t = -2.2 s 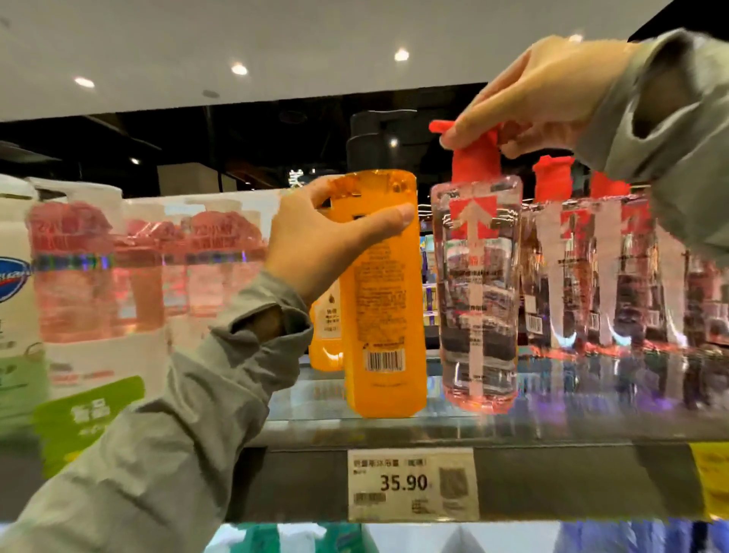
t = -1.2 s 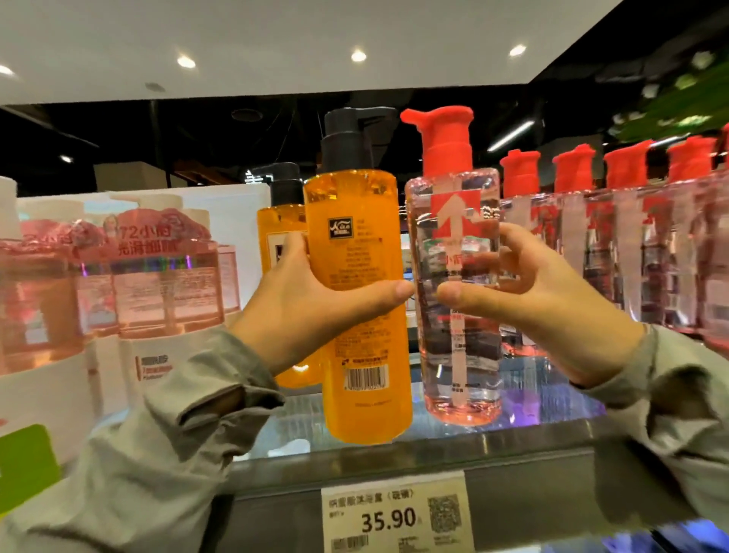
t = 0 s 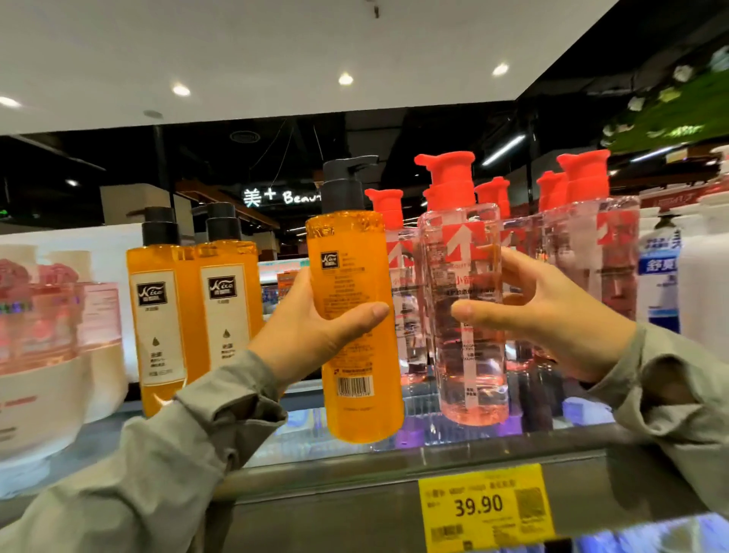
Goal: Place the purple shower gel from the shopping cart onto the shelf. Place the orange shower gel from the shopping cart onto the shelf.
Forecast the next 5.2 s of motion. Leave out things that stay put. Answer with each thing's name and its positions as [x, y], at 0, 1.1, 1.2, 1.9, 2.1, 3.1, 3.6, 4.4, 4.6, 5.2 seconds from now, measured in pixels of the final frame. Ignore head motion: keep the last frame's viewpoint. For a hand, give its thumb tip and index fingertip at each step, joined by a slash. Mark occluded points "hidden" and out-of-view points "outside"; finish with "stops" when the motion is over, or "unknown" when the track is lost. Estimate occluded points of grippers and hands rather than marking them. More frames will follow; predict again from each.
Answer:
orange shower gel bottle with black pump: [355, 317] [452, 309] [452, 308] [453, 310] [430, 313] [366, 319] [357, 319] [340, 318] [310, 322] [270, 320]
clear pink bottle with red pump: [465, 302] [533, 294] [533, 294] [534, 288] stops
left hand: [381, 309]/[361, 261] [479, 297]/[441, 254] [477, 296]/[441, 253] [472, 298]/[443, 254] [447, 299]/[425, 259] [382, 302]/[340, 251] [378, 299]/[322, 248] [376, 323]/[316, 270] [347, 324]/[296, 273] [307, 338]/[254, 283]
right hand: [458, 316]/[459, 245] [550, 301]/[559, 240] [551, 300]/[560, 247] [529, 311]/[551, 324] [472, 345]/[497, 353] [418, 367]/[435, 380] [416, 378]/[434, 392] [415, 377]/[430, 391] [386, 396]/[400, 405] [289, 393]/[314, 397]

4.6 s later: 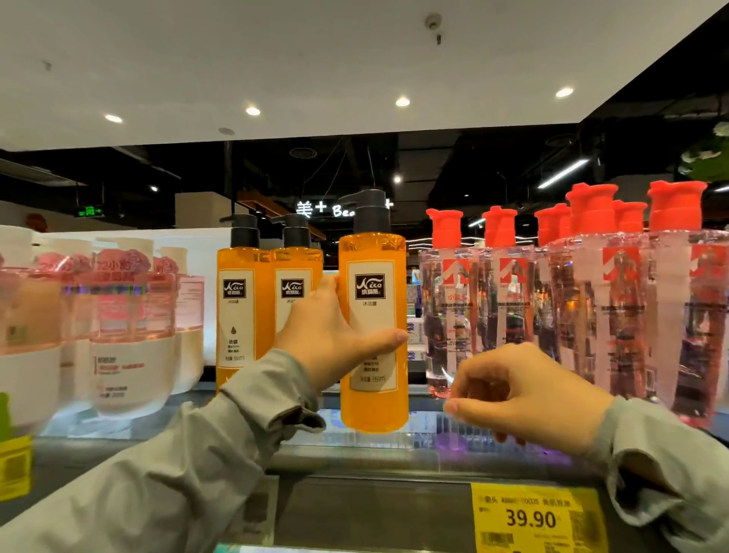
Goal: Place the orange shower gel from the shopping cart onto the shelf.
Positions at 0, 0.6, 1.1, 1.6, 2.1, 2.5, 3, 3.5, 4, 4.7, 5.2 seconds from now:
orange shower gel bottle with black pump: [374, 325] [335, 320] [335, 318] [335, 316] [331, 314] [331, 314] hidden hidden hidden hidden hidden
left hand: [404, 331]/[361, 280] [365, 341]/[320, 287] [362, 339]/[313, 321] [369, 338]/[327, 333] [327, 351]/[314, 342] [205, 466]/[199, 433] outside unknown
right hand: [439, 402]/[451, 413] [345, 389]/[367, 396] [347, 398]/[371, 405] [353, 393]/[375, 403] [335, 384]/[337, 381] [186, 487]/[196, 461] unknown

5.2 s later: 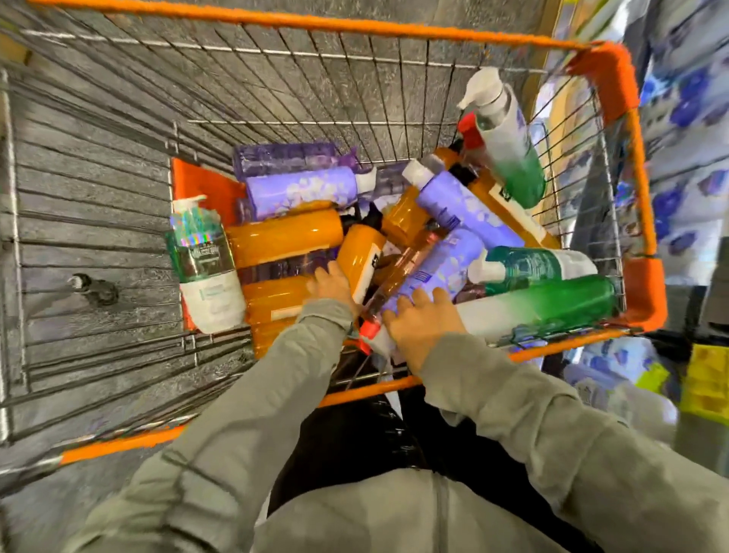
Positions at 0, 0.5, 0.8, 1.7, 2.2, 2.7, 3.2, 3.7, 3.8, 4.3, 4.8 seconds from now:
orange shower gel bottle with black pump: [354, 271] [355, 270] [354, 275] [422, 249] [525, 268] outside hidden hidden hidden hidden hidden
white and green Safeguard pump bottle: [515, 316] [514, 316] [516, 314] [593, 306] [703, 356] outside hidden hidden hidden hidden hidden
left hand: [363, 307]/[327, 264] [376, 285]/[330, 256] [372, 293]/[331, 270] [470, 287]/[417, 225] [580, 376]/[535, 191] unknown
right hand: [403, 326]/[390, 301] [398, 327]/[385, 298] [418, 354]/[410, 332] [584, 283]/[613, 233] outside unknown

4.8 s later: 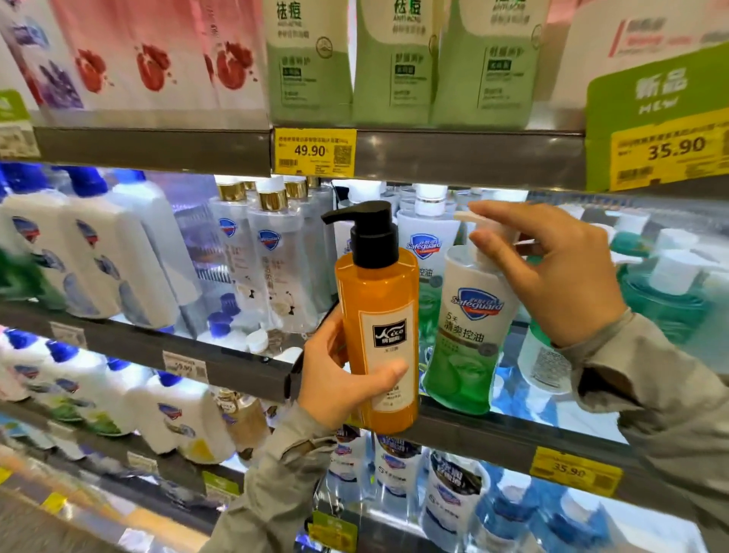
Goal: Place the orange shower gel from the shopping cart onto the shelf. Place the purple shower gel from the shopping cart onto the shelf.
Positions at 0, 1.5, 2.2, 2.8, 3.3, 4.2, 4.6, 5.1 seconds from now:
orange shower gel bottle with black pump: [380, 334] [394, 317] [392, 321] [444, 327] [645, 411] hidden hidden hidden
white and green Safeguard pump bottle: [472, 327] [442, 293] [435, 293] stops
left hand: [400, 366]/[374, 312] [404, 348]/[384, 304] [402, 352]/[384, 309] [455, 361]/[406, 312] [596, 427]/[483, 340] unknown
right hand: [477, 227]/[476, 199] [437, 310]/[481, 226] [426, 308]/[471, 224] [476, 355]/[479, 293] [553, 391]/[534, 351] outside outside outside

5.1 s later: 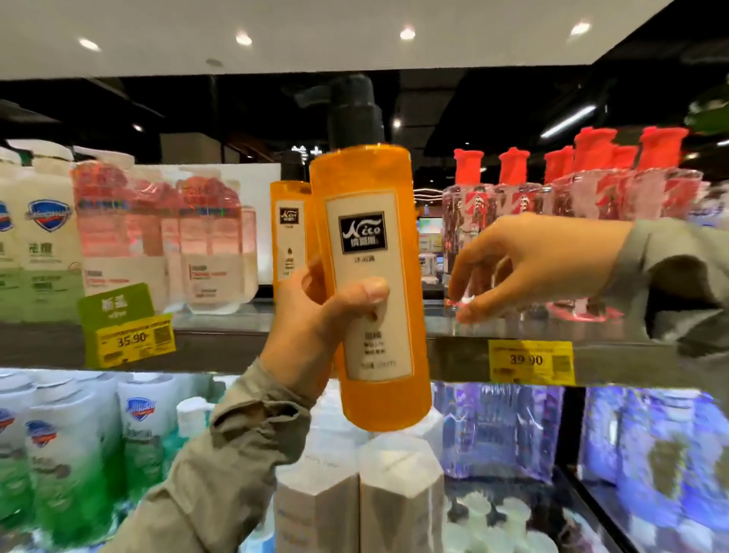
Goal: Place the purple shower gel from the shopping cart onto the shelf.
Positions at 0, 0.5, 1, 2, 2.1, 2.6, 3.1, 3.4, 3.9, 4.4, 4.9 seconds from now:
orange shower gel bottle with black pump: [371, 279] [431, 211] [427, 235] [427, 234] [427, 234] [426, 234] [428, 235] [434, 232] [434, 232] hidden hidden
left hand: [398, 297]/[373, 242] [449, 223]/[422, 198] [438, 242]/[421, 213] [434, 272]/[405, 240] [434, 272]/[403, 242] [435, 269]/[410, 271] [436, 267]/[412, 273] [436, 281]/[415, 281] [317, 376]/[307, 344] outside unknown
right hand: [447, 319]/[451, 304] [463, 305]/[477, 304] [464, 319]/[481, 316] [457, 320]/[472, 317] [457, 320]/[473, 318] [453, 318]/[469, 318] [452, 317]/[466, 316] [447, 303]/[460, 304] [346, 345]/[343, 327] outside unknown

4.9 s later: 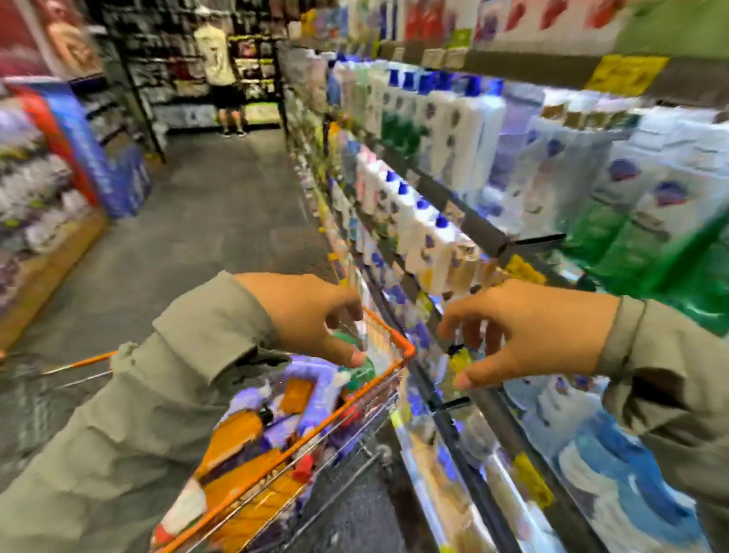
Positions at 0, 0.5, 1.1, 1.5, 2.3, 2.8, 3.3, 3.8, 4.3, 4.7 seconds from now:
purple floral shower gel bottle with white pump: [321, 405] [321, 405] [321, 405] [321, 405] [319, 405] [321, 407] [325, 391] [316, 375] [311, 326] [309, 321]
clear green bottle with white pump and label: hidden [362, 370] [362, 370] [362, 370] [365, 369] [366, 369] [367, 366] [362, 359] [360, 324] [365, 310]
left hand: [368, 360]/[367, 319] [279, 387]/[286, 357] [308, 394]/[307, 378] [296, 425]/[314, 412] [318, 433]/[327, 435] [314, 437]/[316, 447] [321, 414]/[336, 394] [333, 356]/[324, 351] [317, 305]/[314, 293] [318, 285]/[312, 274]
right hand: [443, 380]/[434, 337] [343, 371]/[342, 350] [341, 375]/[335, 364] [348, 378]/[332, 362] [344, 389]/[334, 378] [349, 397]/[343, 384] [351, 374]/[344, 360] [351, 351]/[348, 338] [347, 304]/[348, 293] [348, 277]/[351, 264]

